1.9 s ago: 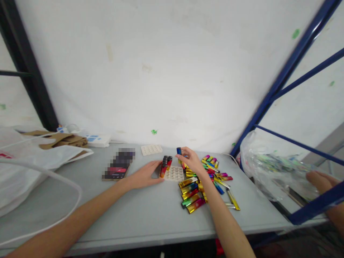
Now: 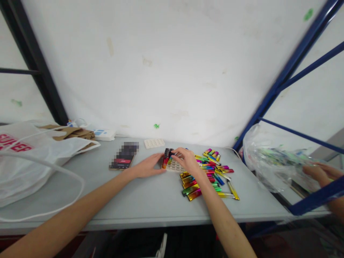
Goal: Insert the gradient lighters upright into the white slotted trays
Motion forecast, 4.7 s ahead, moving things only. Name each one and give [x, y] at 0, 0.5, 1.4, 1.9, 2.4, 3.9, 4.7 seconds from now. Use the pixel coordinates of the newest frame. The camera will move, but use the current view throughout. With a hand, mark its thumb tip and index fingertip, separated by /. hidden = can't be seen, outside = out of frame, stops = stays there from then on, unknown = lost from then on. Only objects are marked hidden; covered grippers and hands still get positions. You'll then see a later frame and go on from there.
green-gold gradient lighter: hidden hidden [202, 148] [191, 151] [190, 153] [170, 160] [170, 160]
right hand: [172, 156]/[171, 154] [172, 156]/[168, 151] [200, 146]/[199, 147] [191, 143]/[190, 150] [185, 147]/[187, 156] [181, 152]/[181, 155] [192, 149]/[190, 144]

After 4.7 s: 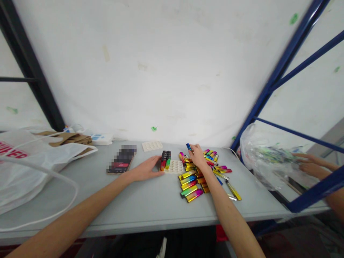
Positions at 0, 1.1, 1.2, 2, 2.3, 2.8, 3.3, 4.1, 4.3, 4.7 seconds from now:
blue-gold gradient lighter: [190, 150] [185, 156] [185, 155] [172, 163] [167, 164] stops
green-gold gradient lighter: hidden hidden hidden hidden hidden hidden [193, 151] [189, 156] [187, 157] [179, 159]
right hand: [190, 151]/[188, 146] [180, 151]/[183, 159] [179, 151]/[182, 159] [167, 166]/[173, 168] [167, 164]/[173, 167] [195, 160]/[193, 161] [192, 149]/[190, 150] [182, 151]/[187, 160] [181, 153]/[185, 161] [177, 154]/[180, 160]

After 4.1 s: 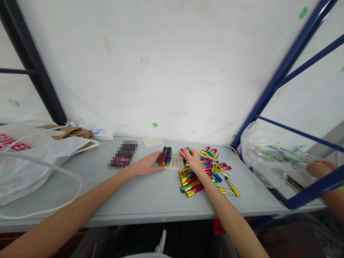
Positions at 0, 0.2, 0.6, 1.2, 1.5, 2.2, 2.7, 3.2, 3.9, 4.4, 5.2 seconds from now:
green-gold gradient lighter: [190, 153] [188, 153] [180, 155] [173, 154] [173, 155] [173, 155] [173, 155] [173, 155] [173, 155] hidden hidden
magenta-gold gradient lighter: hidden hidden hidden hidden hidden [192, 151] [189, 154] [190, 153] [177, 158] [173, 156] [172, 156]
right hand: [183, 148]/[187, 156] [182, 150]/[186, 157] [177, 151]/[180, 157] [172, 154]/[174, 157] [171, 157]/[174, 158] [190, 150]/[188, 150] [187, 146]/[187, 154] [183, 150]/[188, 158] [174, 155]/[178, 160] [172, 158]/[175, 157] [181, 154]/[181, 158]

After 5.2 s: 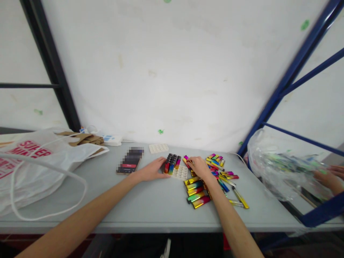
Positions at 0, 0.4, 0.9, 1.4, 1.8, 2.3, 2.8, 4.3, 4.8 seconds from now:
magenta-gold gradient lighter: [188, 160] [188, 159] [196, 154] [193, 160] [189, 157] [179, 165] stops
red-gold gradient lighter: hidden [184, 164] [184, 164] [184, 164] [184, 164] hidden hidden [194, 156] [192, 159]
right hand: [186, 161]/[187, 164] [189, 160]/[188, 155] [193, 149]/[193, 153] [192, 153]/[194, 164] [186, 155]/[184, 158] [179, 162]/[182, 167] [174, 169]/[182, 173] [192, 149]/[191, 151] [191, 150]/[193, 162]

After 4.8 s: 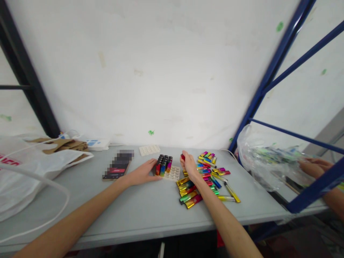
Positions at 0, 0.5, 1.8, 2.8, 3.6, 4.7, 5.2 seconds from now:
red-gold gradient lighter: [183, 158] [178, 158] [169, 169] [169, 169] [169, 169] hidden hidden
silver-gold gradient lighter: hidden hidden [188, 160] [184, 155] [183, 156] [168, 171] [168, 171]
right hand: [182, 149]/[185, 162] [176, 156]/[174, 160] [186, 164]/[187, 161] [179, 155]/[181, 156] [178, 154]/[180, 159] [179, 157]/[182, 162] [206, 147]/[207, 148]

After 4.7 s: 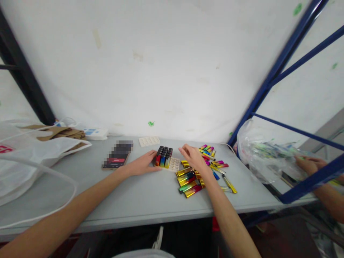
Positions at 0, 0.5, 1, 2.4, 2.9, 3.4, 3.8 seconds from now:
green-gold gradient lighter: hidden hidden hidden [190, 137] [183, 149] stops
right hand: [180, 149]/[182, 154] [206, 140]/[206, 141] [196, 149]/[197, 151] [187, 132]/[186, 134] [179, 141]/[179, 152] unknown

